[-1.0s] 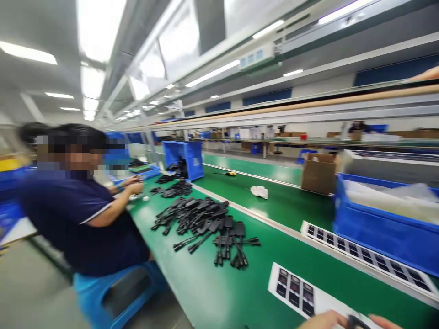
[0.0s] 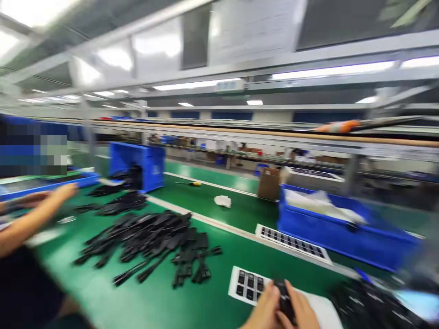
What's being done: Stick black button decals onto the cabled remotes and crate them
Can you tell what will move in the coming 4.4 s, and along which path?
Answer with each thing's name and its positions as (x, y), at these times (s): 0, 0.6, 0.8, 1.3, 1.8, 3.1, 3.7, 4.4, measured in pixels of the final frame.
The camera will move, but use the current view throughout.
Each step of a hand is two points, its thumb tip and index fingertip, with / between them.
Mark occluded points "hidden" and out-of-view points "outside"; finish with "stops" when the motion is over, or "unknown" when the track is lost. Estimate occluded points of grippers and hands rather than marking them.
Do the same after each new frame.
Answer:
black cabled remote: (285, 300) (359, 294) hidden hidden hidden hidden hidden hidden
white decal backing sheet: (274, 292) (274, 292) (274, 292) (274, 292) (291, 299) (282, 278) stops
black button decal: (260, 288) (260, 288) (260, 288) (260, 288) (264, 287) (304, 303) (314, 295) (308, 310)
black cabled remote: hidden hidden hidden hidden hidden hidden (251, 253) (305, 320)
left hand: (281, 290)/(291, 285) (242, 282)/(248, 259) (240, 290)/(247, 266) (243, 291)/(247, 268) (244, 289)/(246, 266) (196, 239)/(188, 234) (251, 254)/(253, 250) outside/(305, 320)
right hand: (277, 309)/(275, 281) (370, 303)/(367, 292) (327, 282)/(321, 268) (265, 293)/(263, 273) (262, 289)/(262, 275) (313, 302)/(310, 302) (320, 295)/(315, 293) (307, 301)/(304, 303)

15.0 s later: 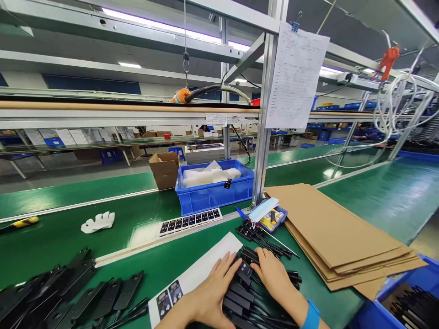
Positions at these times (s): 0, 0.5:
bunch of black remotes with decals: (250, 297) (261, 298)
left hand: outside/(242, 264) outside/(250, 269)
right hand: (255, 262)/(254, 255) (262, 269)/(259, 262)

